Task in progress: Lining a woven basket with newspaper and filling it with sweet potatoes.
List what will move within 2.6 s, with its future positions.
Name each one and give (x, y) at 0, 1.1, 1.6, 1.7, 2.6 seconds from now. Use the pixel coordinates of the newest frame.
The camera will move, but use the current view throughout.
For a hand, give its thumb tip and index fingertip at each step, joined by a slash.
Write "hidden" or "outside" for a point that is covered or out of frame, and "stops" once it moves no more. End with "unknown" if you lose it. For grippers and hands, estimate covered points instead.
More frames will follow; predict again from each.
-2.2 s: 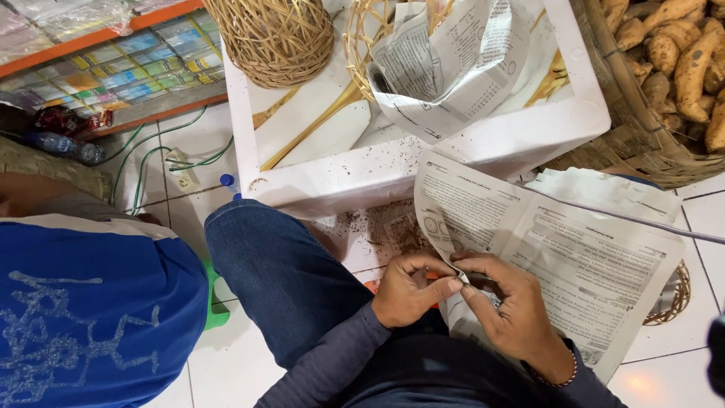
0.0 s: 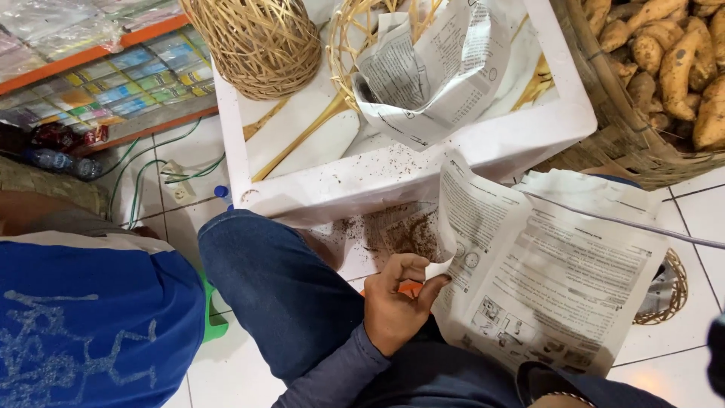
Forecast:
left hand: (445, 280)/(425, 266) (442, 294)/(444, 275) (445, 300)/(444, 286) (442, 293)/(445, 288) (431, 282)/(433, 279)
right hand: outside (449, 277)/(443, 273) (450, 285)/(449, 280) (449, 281)/(445, 274) (434, 293)/(438, 275)

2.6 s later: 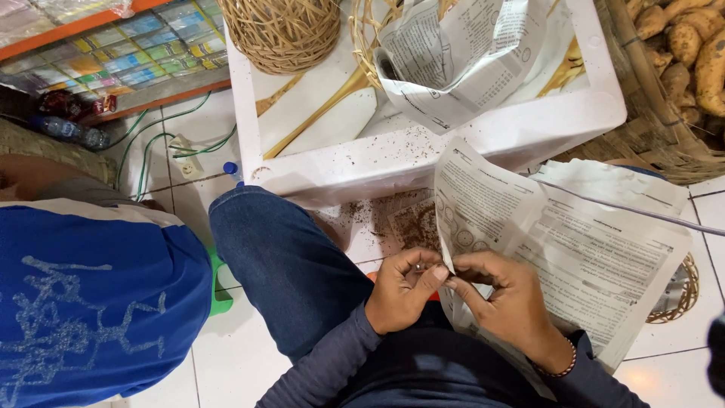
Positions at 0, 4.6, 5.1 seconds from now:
small woven basket: (421, 43) (415, 21) (419, 10)
crumpled newspaper liner: (455, 61) (445, 2) outside
left hand: (445, 270)/(446, 267) (466, 95)/(467, 84) (468, 115)/(489, 67)

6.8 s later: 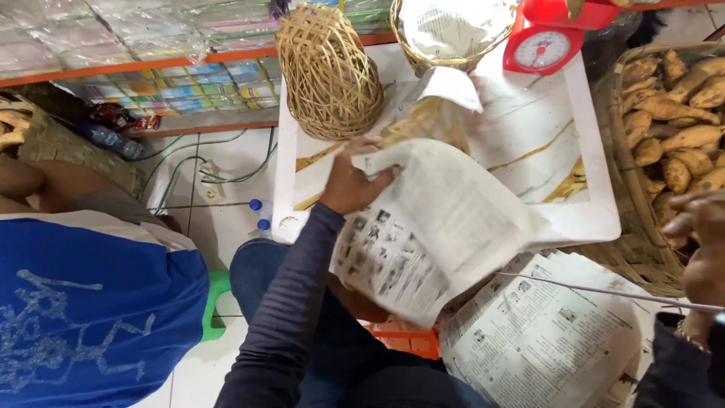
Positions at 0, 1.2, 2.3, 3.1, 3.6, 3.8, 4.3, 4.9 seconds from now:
newspaper sheet with a grid of pictures: (428, 227) (532, 308) (520, 218) (537, 198) (523, 203) (520, 208) stops
small woven basket: (431, 130) (491, 166) hidden hidden hidden hidden hidden hidden
crumpled newspaper liner: (444, 96) (511, 138) hidden hidden hidden hidden hidden hidden
left hand: (399, 172)/(394, 151) (512, 240)/(511, 224) (450, 150)/(433, 136) (441, 145)/(411, 174) (450, 178)/(439, 191) (443, 177)/(417, 197) (440, 177)/(413, 206) (441, 184)/(430, 202)
right hand: (705, 245)/(680, 226) (568, 193)/(551, 198) (625, 178)/(609, 178) (613, 196)/(603, 194) (595, 202)/(593, 205) (590, 210)/(589, 216) (586, 221)/(582, 216) (504, 217)/(498, 187)

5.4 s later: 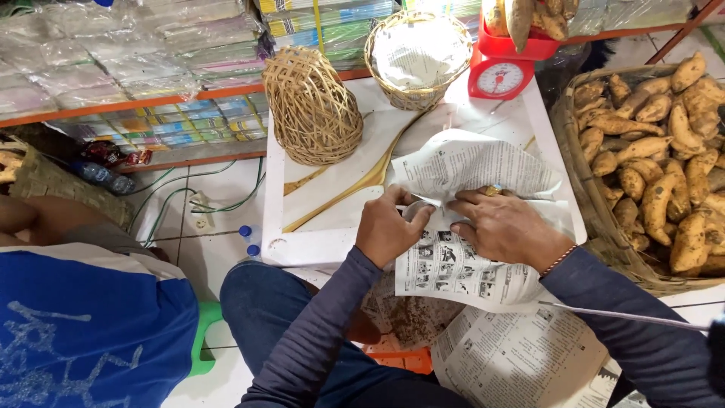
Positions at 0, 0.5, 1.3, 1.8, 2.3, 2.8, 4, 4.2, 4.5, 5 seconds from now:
left hand: (428, 210)/(410, 205) (416, 209)/(409, 199) (410, 215)/(407, 200) (415, 214)/(413, 200) (427, 220)/(413, 199) (426, 227)/(413, 194) (420, 218)/(418, 206) (423, 221)/(418, 206) stops
right hand: (452, 228)/(449, 211) (451, 235)/(452, 221) (452, 229)/(451, 199) (462, 239)/(455, 226) (449, 205)/(455, 186) (450, 196)/(449, 191) (451, 241)/(457, 239) (451, 237)/(452, 228) (459, 219)/(457, 205) (469, 219)/(474, 215)

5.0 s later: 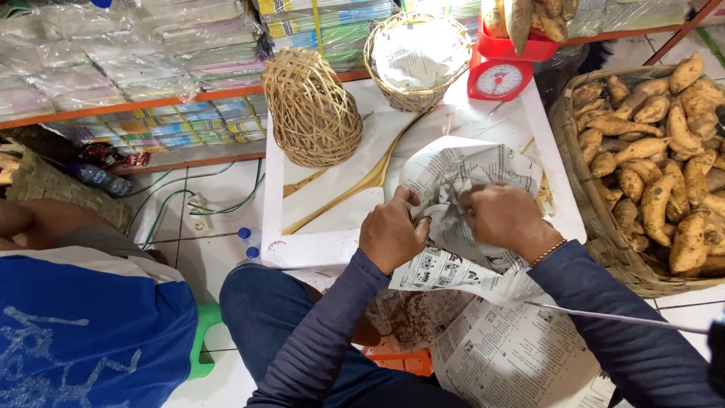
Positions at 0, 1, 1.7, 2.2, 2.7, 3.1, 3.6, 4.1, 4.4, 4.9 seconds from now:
left hand: (427, 222)/(416, 205) (428, 226)/(419, 208) (429, 228)/(420, 211) (427, 225)/(418, 211) (430, 224)/(417, 209) (466, 216)/(466, 208) (477, 240)/(465, 241) (482, 241)/(468, 243) (482, 235)/(468, 232) (485, 239)/(473, 238)
right hand: (469, 221)/(475, 216) (450, 227)/(448, 220) (441, 225)/(452, 224) (457, 187)/(448, 180) (496, 193)/(494, 175) (499, 200)/(495, 187) (505, 187)/(500, 183) (500, 183)/(506, 187) (507, 177)/(508, 178) (507, 178)/(505, 180)

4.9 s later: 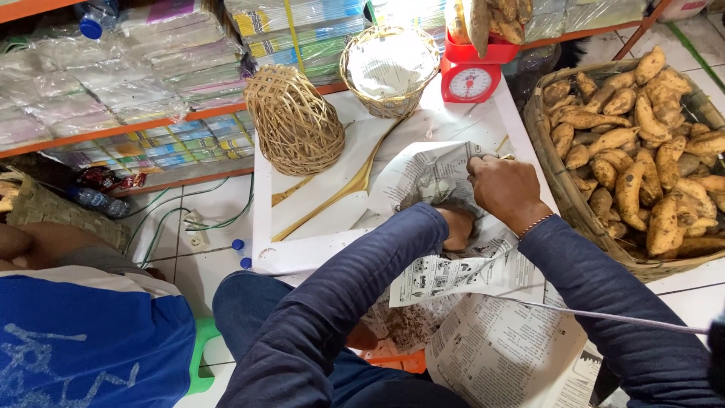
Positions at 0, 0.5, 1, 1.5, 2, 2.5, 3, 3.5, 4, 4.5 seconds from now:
newspaper sheet with a grid of pictures: (455, 222) (453, 217) (447, 221) (457, 221) (461, 222) (458, 221) (446, 218) (436, 215) (417, 213) (421, 208)
long pale sweet potato: (477, 24) (477, 24) (477, 24) (477, 24) (477, 24) (477, 24) (477, 24) (477, 24) (477, 24) outside
left hand: (467, 235)/(457, 235) (440, 215)/(434, 224) (417, 221)/(419, 217) (410, 191)/(402, 180) (403, 192)/(403, 188) (407, 192)/(399, 174) (377, 219)/(363, 192) (378, 227)/(379, 232) (359, 207)/(360, 208) (371, 183)/(365, 185)
right hand: (477, 174)/(476, 176) (473, 181)/(471, 176) (467, 209)/(475, 218) (444, 210)/(451, 214) (451, 191)/(445, 175) (464, 185)/(475, 143) (494, 185)/(501, 167) (482, 187)/(477, 181) (491, 134)/(494, 137) (450, 31)/(478, 15)

